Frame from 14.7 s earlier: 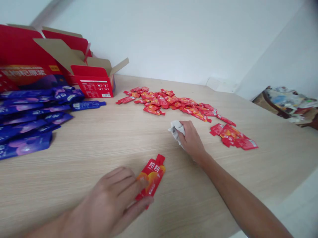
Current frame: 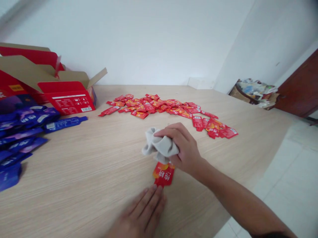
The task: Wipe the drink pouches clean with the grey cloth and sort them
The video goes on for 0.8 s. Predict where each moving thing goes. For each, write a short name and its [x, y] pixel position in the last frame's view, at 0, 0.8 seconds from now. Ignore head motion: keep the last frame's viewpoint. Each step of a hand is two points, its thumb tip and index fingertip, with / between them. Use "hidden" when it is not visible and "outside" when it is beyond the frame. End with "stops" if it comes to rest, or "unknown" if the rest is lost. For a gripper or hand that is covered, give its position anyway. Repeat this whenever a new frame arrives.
grey cloth: [160, 145] [151, 173]
right hand: [166, 148]/[156, 137] [156, 177]/[144, 165]

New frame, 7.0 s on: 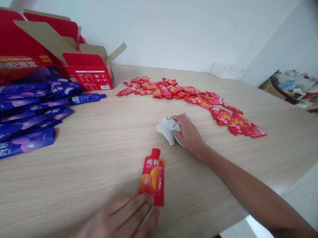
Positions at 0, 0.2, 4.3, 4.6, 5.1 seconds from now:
grey cloth: [168, 130] [170, 127] [146, 138] [138, 171] [160, 142]
right hand: [176, 129]/[169, 121] [177, 126]/[173, 117] [153, 145]/[142, 137] [145, 178]/[135, 171] [169, 148]/[161, 138]

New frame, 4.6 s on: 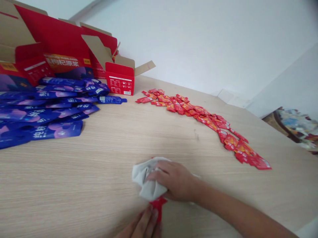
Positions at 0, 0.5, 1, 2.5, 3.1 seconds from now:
grey cloth: [151, 178] [178, 153] [206, 185] [171, 166] [177, 167]
red drink pouch: hidden hidden [234, 147] [234, 140] [234, 140]
right hand: [156, 187]/[148, 177] [185, 161]/[181, 150] [224, 204]/[213, 193] [171, 177]/[172, 168] [183, 179]/[178, 163]

